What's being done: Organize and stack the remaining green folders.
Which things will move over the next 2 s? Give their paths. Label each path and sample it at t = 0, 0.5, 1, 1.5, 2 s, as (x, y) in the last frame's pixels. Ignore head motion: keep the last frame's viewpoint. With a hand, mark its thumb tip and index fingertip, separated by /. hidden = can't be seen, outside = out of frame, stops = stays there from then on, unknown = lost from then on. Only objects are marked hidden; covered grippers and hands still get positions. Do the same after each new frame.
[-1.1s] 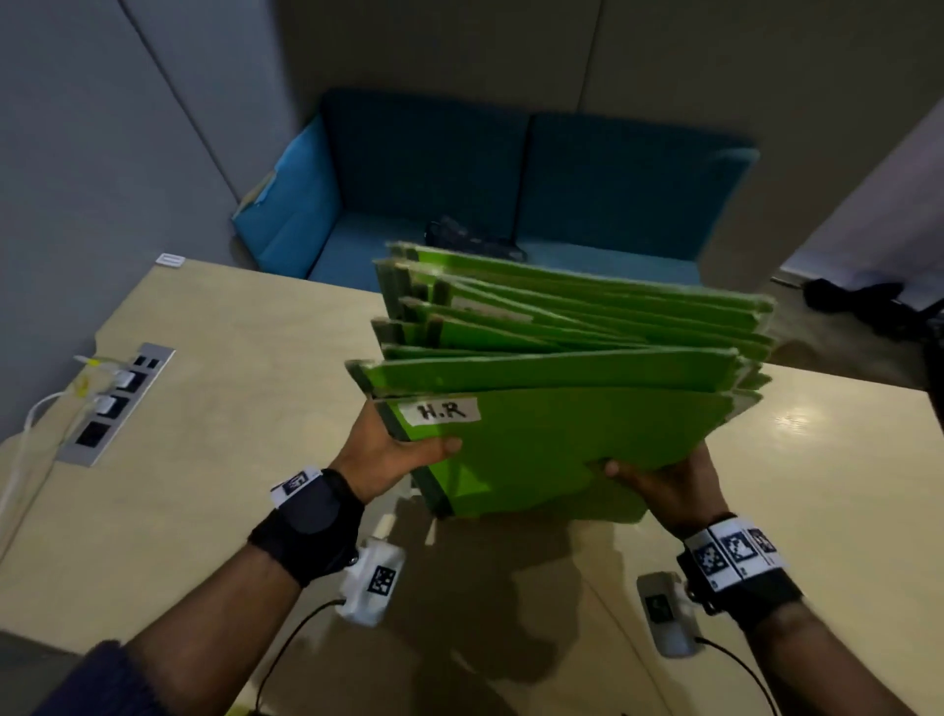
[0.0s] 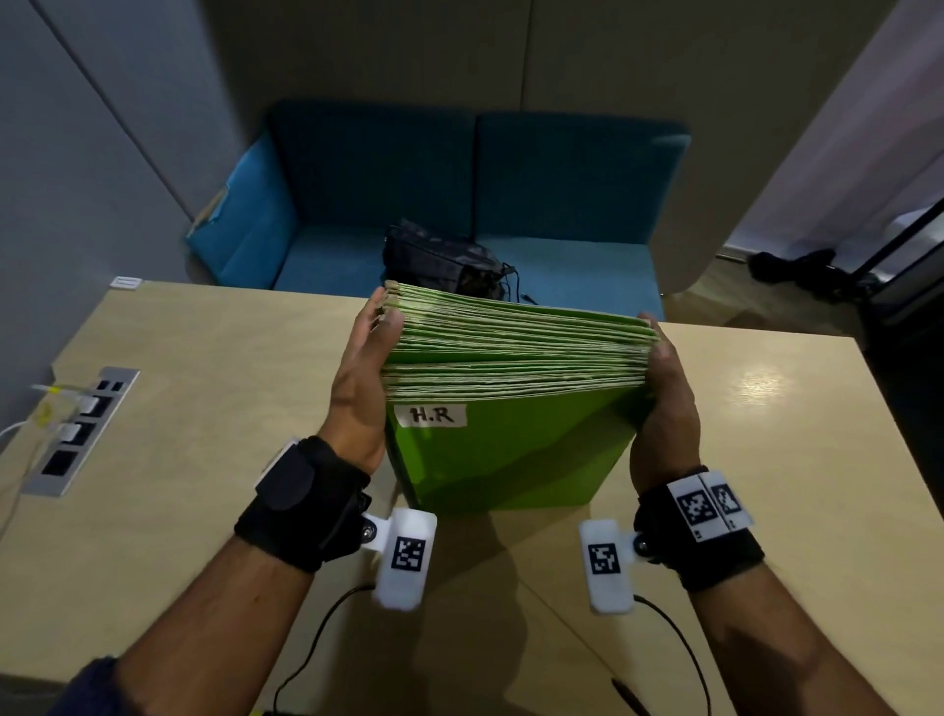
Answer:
stack of green folders labeled H.R: (513, 402) (515, 402) (514, 405) (573, 425) (827, 583)
left hand: (403, 310)/(389, 290) (406, 305)/(394, 280) (351, 364)/(427, 352) (439, 387)/(513, 394) (772, 509)/(735, 569)
right hand: (658, 335)/(633, 315) (642, 328)/(624, 303) (622, 411)/(612, 378) (663, 411)/(660, 413) (908, 512)/(923, 550)

